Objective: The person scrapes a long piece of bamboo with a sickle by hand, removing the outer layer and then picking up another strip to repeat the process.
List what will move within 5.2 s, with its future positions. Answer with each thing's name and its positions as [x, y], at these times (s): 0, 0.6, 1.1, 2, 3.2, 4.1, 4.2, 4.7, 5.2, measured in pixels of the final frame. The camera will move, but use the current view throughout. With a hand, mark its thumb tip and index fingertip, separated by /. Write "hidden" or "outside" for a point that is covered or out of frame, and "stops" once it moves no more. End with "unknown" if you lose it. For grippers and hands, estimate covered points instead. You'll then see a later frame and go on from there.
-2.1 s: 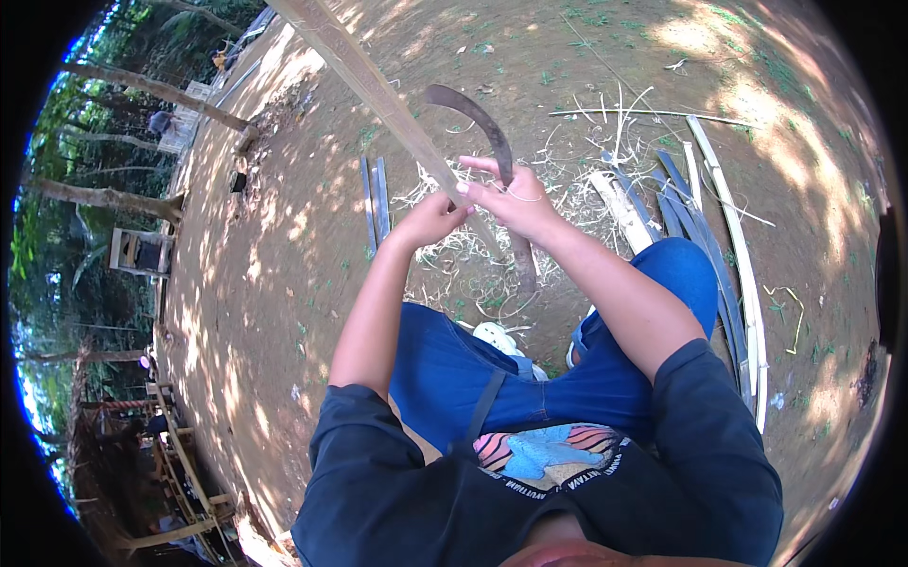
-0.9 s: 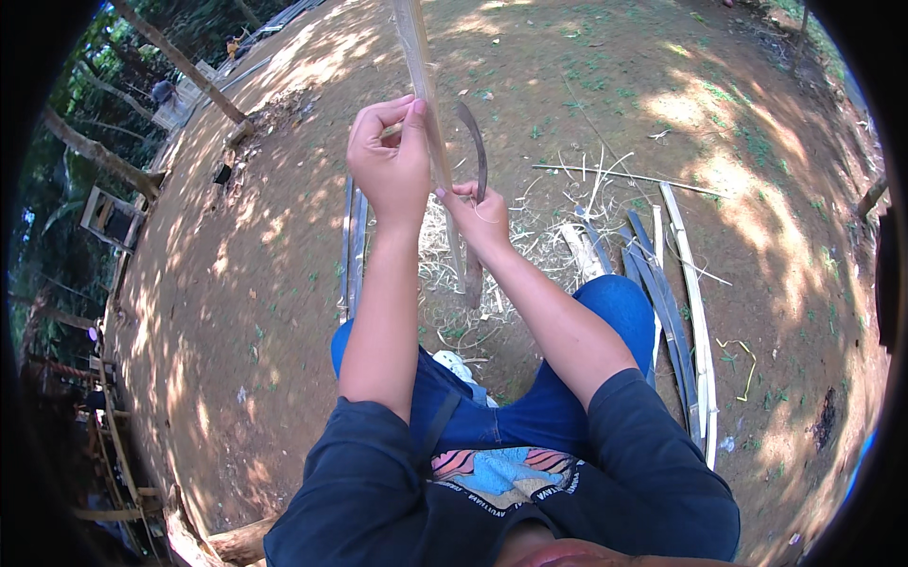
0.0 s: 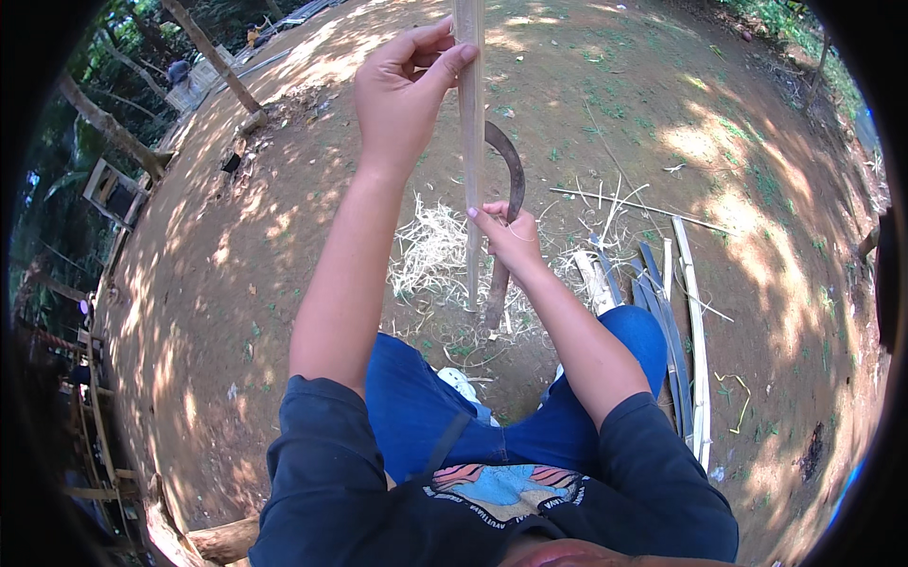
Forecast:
long bamboo strip: [471, 113] [463, 117] [467, 119] [424, 119] [394, 218] [400, 215] [391, 217] [391, 229] [394, 230]
sickle with wooden handle: [514, 207] [511, 210] [511, 210] [498, 206] [526, 256] [486, 270] [499, 273] [434, 294] [456, 306]
left hand: [465, 47]/[450, 23] [394, 16]/[392, 26] [386, 39]/[391, 51] outside [320, 127]/[326, 139] [338, 123]/[334, 137] [334, 126]/[323, 134] [335, 136]/[306, 146] [335, 135]/[306, 142]
right hand: [471, 211]/[478, 215] [467, 216]/[478, 219] [472, 215]/[477, 219] [458, 220]/[462, 220] [505, 247]/[509, 260] [470, 272]/[472, 277] [480, 270]/[483, 280] [429, 292]/[431, 321] [452, 309]/[449, 326]

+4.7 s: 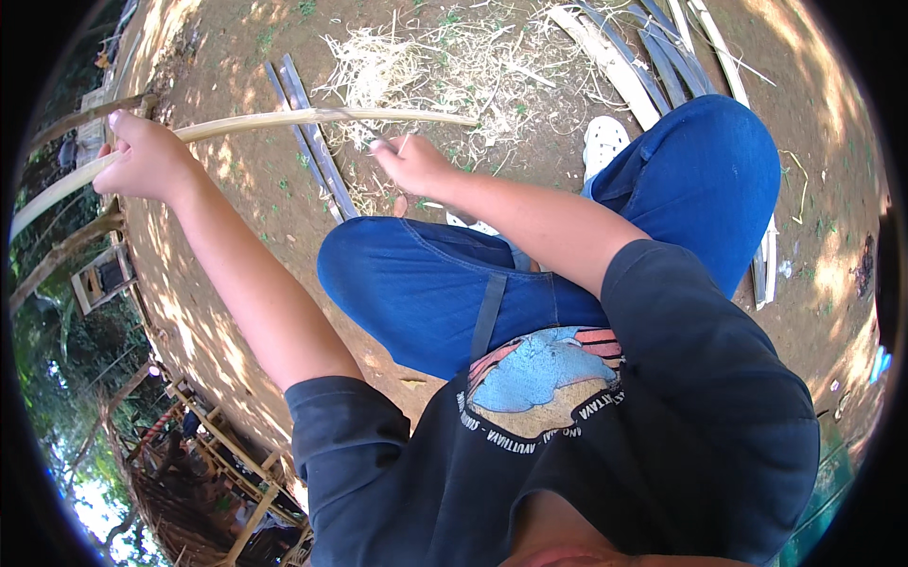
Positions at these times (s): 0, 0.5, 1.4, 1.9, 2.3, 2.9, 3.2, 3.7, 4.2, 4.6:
long bamboo strip: [270, 119] [272, 119] [280, 136] [278, 143] [272, 137] [253, 122] [259, 120] [257, 124] [259, 127] [266, 135]
sickle with wooden handle: [380, 143] [422, 136] [434, 149] [470, 144] [472, 148] [475, 147] [474, 150] [488, 153] stops
left hand: [124, 114]/[116, 149] [119, 115]/[109, 150] [121, 158]/[115, 181] [127, 169]/[122, 188] [131, 157]/[122, 177] [130, 125]/[120, 143] [132, 119]/[122, 140] [132, 130]/[122, 148] [129, 133]/[121, 152] [123, 151]/[124, 166]
right hand: [373, 145]/[396, 175] [418, 143]/[426, 161] [431, 163]/[444, 167] [454, 163]/[462, 166] [454, 162]/[466, 167] [468, 158]/[478, 164] [467, 162]/[478, 168] [478, 169]/[489, 178] [487, 168]/[496, 168] [478, 167]/[489, 172]

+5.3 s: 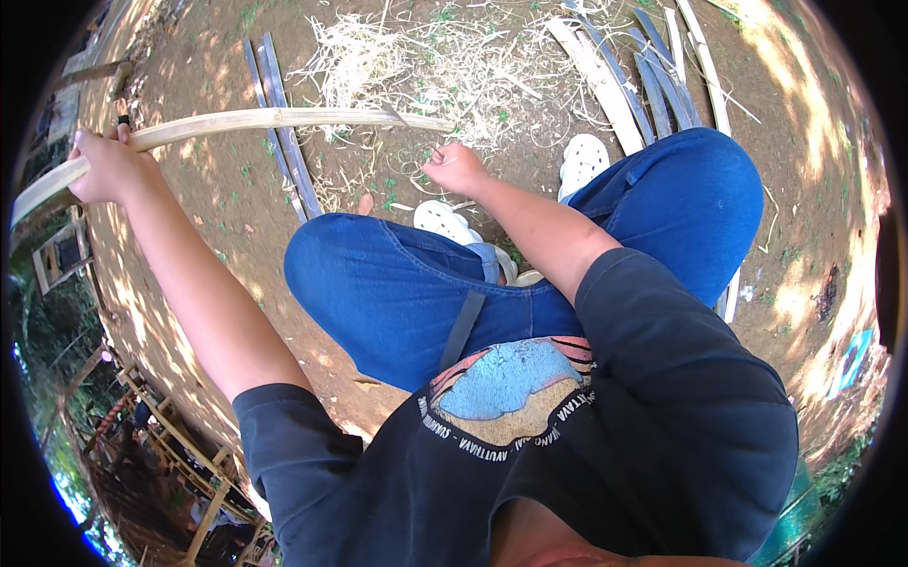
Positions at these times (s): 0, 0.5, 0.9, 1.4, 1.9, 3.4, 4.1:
long bamboo strip: [244, 119] [244, 118] [242, 113] [243, 119] [266, 153] [245, 115] [231, 115]
sickle with wooden handle: [433, 152] [458, 157] [467, 157] [462, 153] [433, 153] [449, 150] [279, 151]
left hand: [89, 130]/[85, 148] [87, 130]/[86, 143] [90, 117]/[88, 131] [93, 127]/[89, 142] [120, 185]/[124, 194] [112, 121]/[112, 132] [105, 114]/[100, 137]
right hand: [428, 170]/[439, 173] [449, 169]/[459, 176] [458, 172]/[466, 176] [454, 167]/[464, 173] [427, 171]/[437, 172] [442, 166]/[451, 173] [280, 178]/[310, 174]

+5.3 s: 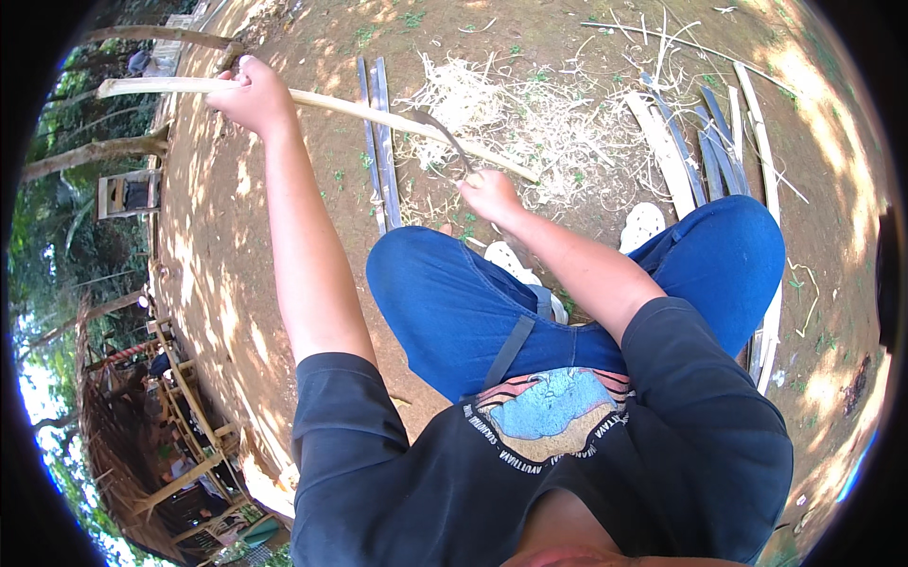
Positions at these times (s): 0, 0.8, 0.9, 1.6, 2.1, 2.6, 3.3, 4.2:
long bamboo strip: [340, 105] [340, 105] [343, 102] [339, 113] [341, 105] [339, 106] [339, 106] [305, 102]
sickle with wooden handle: [470, 170] [391, 162] [431, 167] [502, 189] [417, 166] [438, 173] [489, 177] [344, 159]
left hand: [245, 58]/[228, 74] [242, 58]/[225, 74] [243, 55]/[226, 72] [241, 62]/[223, 79] [244, 62]/[226, 74] [246, 61]/[227, 72] [243, 59]/[226, 75] [97, 80]/[109, 86]
right hand: [460, 186]/[471, 192] [382, 181]/[400, 184] [428, 185]/[436, 191] [490, 200]/[491, 206] [409, 204]/[409, 190] [427, 198]/[436, 203] [479, 204]/[488, 208] [339, 198]/[365, 198]

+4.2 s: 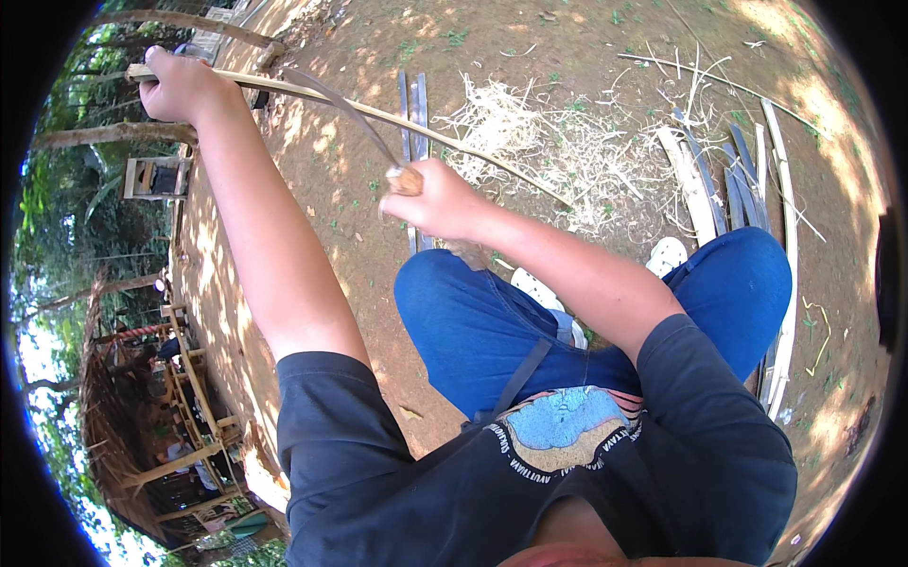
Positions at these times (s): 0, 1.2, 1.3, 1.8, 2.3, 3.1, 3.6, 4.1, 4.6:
long bamboo strip: [362, 108] [353, 93] [353, 91] [369, 100] [377, 112] [365, 103] [363, 114] [369, 112] [367, 107]
sickle with wooden handle: [396, 167] [408, 152] [359, 135] [446, 167] [522, 195] [404, 158] [470, 166] [464, 185] [381, 148]
left hand: [154, 52]/[166, 60] [141, 44]/[163, 39] [144, 36]/[165, 34] [145, 45]/[161, 44] [144, 56]/[159, 57] [148, 47]/[153, 57] [144, 63]/[149, 70] [151, 57]/[149, 72] [155, 47]/[147, 65]
right hand: [388, 204]/[413, 208] [397, 186]/[418, 191] [361, 177]/[384, 182] [435, 199]/[452, 204] [517, 218]/[525, 224] [401, 187]/[413, 192] [462, 189]/[472, 194] [453, 207]/[462, 212] [382, 183]/[406, 187]

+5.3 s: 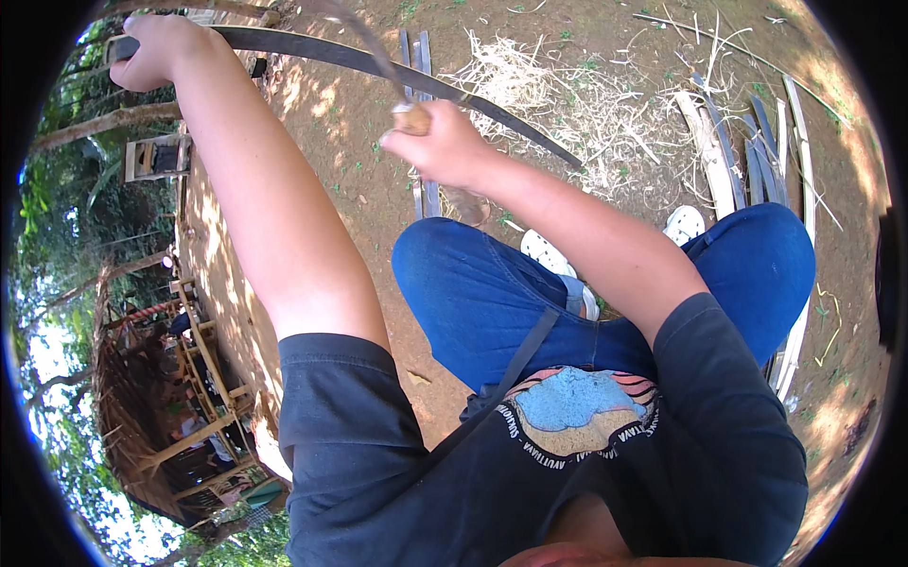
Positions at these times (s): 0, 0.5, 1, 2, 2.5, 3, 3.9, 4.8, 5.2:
long bamboo strip: [365, 62] [366, 71] [360, 71] [367, 76] [373, 76] [360, 84] [367, 73] [368, 87] [365, 102]
sickle with wooden handle: [404, 105] [528, 153] [401, 135] [510, 151] [474, 141] [417, 129] [351, 126] [538, 167] [460, 153]
left hand: [139, 25]/[130, 44] [136, 39]/[128, 60] [131, 44]/[124, 60] [138, 48]/[128, 68] [132, 47]/[122, 70] [115, 71]/[123, 74] [110, 72]/[130, 45] [104, 94]/[129, 67] [88, 135]/[113, 108]
right hand: [392, 144]/[413, 150] [518, 174]/[526, 183] [402, 166]/[418, 169] [494, 176]/[503, 180] [468, 176]/[480, 178] [414, 162]/[435, 164] [358, 171]/[381, 173] [534, 187]/[537, 191] [457, 181]/[468, 182]

